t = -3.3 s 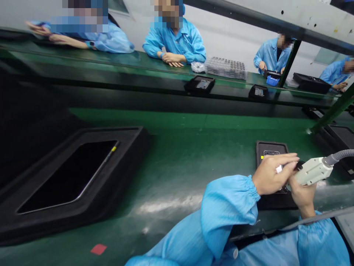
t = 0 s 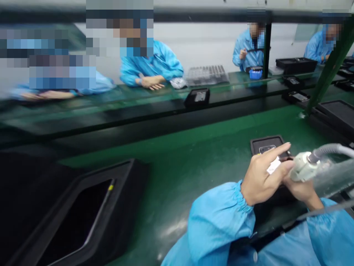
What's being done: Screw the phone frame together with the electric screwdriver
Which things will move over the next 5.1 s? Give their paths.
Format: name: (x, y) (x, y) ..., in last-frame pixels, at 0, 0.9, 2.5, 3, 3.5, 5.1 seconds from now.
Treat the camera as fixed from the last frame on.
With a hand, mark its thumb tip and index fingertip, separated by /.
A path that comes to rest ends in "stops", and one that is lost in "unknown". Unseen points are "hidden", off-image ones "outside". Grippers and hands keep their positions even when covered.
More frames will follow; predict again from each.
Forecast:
white electric screwdriver: (303, 166) (306, 160) hidden hidden (305, 158) (305, 158)
black foam tray: (271, 164) (256, 178) (241, 185) (35, 246) (82, 192) (82, 192)
phone with yellow tab: (271, 161) (271, 161) (242, 181) (39, 235) (80, 195) (80, 195)
left hand: (293, 167)/(293, 149) (235, 189)/(243, 180) (215, 201)/(212, 187) outside (253, 158)/(248, 148) unknown
right hand: (280, 170)/(280, 166) (307, 151)/(301, 143) unknown

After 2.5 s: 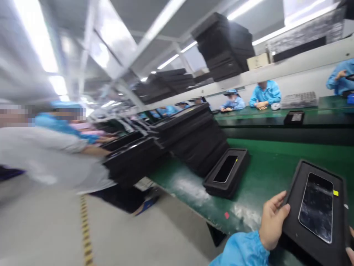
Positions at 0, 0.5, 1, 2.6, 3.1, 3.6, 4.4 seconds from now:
black foam tray: (316, 211) (222, 170) (238, 156) stops
phone with yellow tab: (318, 206) (223, 166) (237, 157) stops
phone frame with exposed battery: hidden hidden hidden hidden hidden (331, 175) outside
left hand: (289, 206)/(285, 193) (206, 168)/(204, 164) (332, 192)/(327, 177) unknown

